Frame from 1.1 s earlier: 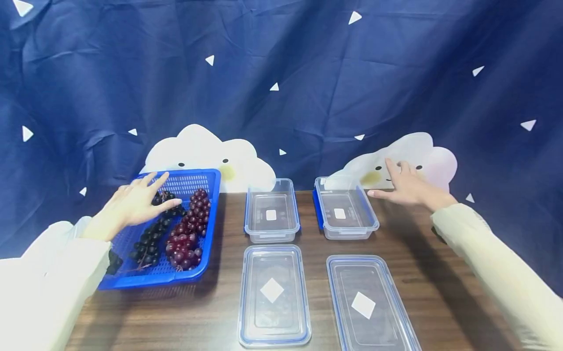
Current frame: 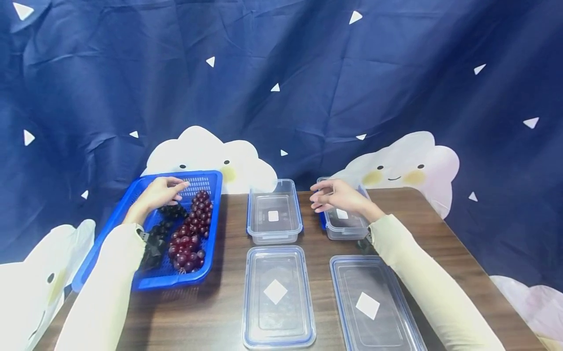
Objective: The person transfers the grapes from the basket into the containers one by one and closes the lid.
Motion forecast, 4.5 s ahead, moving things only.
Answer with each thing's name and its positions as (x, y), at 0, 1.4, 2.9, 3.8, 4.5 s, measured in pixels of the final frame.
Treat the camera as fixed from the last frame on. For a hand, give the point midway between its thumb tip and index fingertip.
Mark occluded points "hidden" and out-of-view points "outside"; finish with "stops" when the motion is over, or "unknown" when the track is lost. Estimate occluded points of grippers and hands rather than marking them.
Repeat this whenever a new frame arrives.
small red grape bunch: (201, 213) (202, 214) (202, 205) (199, 184) (206, 168)
left hand: (193, 183) (211, 200) (212, 199) (203, 175) (210, 159)
right hand: (319, 195) (304, 206) stops

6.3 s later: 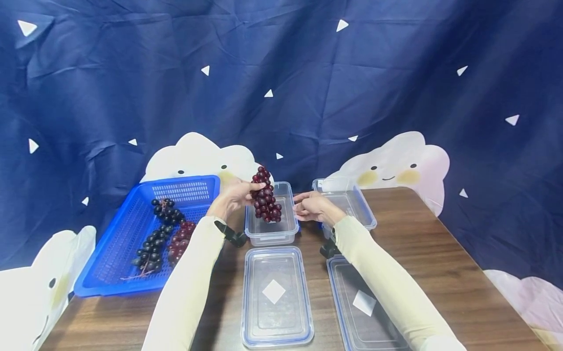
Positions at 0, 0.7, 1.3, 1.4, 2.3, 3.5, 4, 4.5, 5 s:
small red grape bunch: (265, 196) (275, 210) stops
left hand: (271, 185) (280, 201) (286, 202) (287, 202) (284, 193) (185, 222) (165, 232) (165, 241) (163, 243)

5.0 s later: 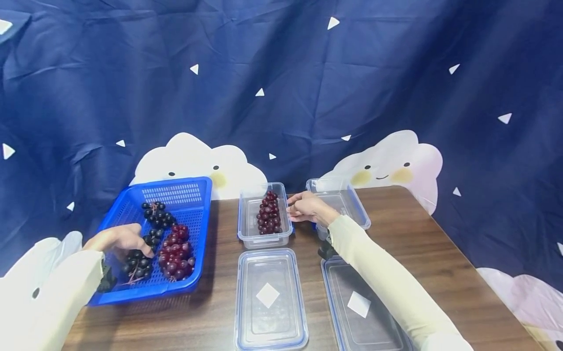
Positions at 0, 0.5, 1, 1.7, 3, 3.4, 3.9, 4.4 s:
black grape bunch: (142, 255) (140, 252) (144, 242) (152, 200) (246, 189) (250, 203) (251, 213) (250, 214)
left hand: (154, 248) (153, 248) (152, 227) (158, 191) (254, 182) (256, 201) stops

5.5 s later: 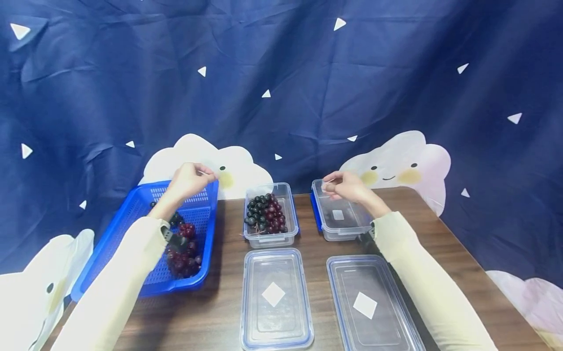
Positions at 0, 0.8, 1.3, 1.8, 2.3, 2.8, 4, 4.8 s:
black grape bunch: (174, 218) (174, 218) (169, 216) (167, 215) (169, 215) (170, 215) (172, 211) (182, 190)
left hand: (222, 177) (174, 199) (162, 204) (168, 204) (169, 209) (168, 208) (178, 208) (186, 186)
right hand: (330, 185) (371, 191) (369, 196) stops

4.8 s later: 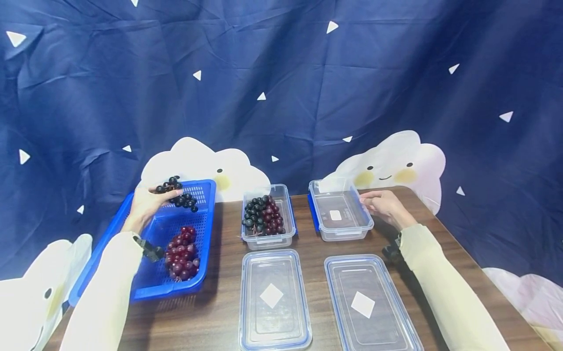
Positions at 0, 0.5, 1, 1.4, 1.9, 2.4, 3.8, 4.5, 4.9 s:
black grape bunch: (178, 193) (187, 185) (219, 180) (243, 174) (277, 175) (302, 177) (350, 205) (351, 211) (351, 212)
left hand: (183, 189) (192, 179) (226, 173) (250, 168) (286, 167) (310, 171) (355, 203) (356, 211) (352, 210)

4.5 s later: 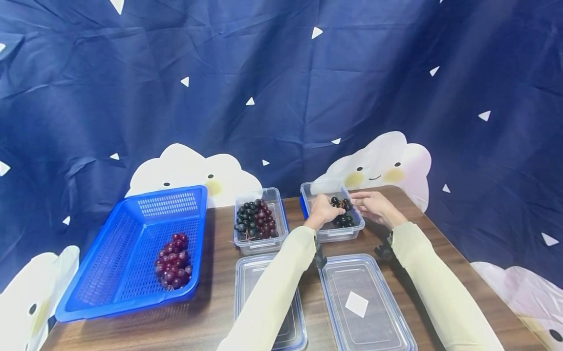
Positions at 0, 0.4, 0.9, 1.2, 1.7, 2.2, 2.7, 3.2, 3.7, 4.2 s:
left hand: (347, 211) (344, 210) (338, 201) (332, 183) (294, 185) (216, 211) (186, 235) (181, 242) (183, 247) (189, 251)

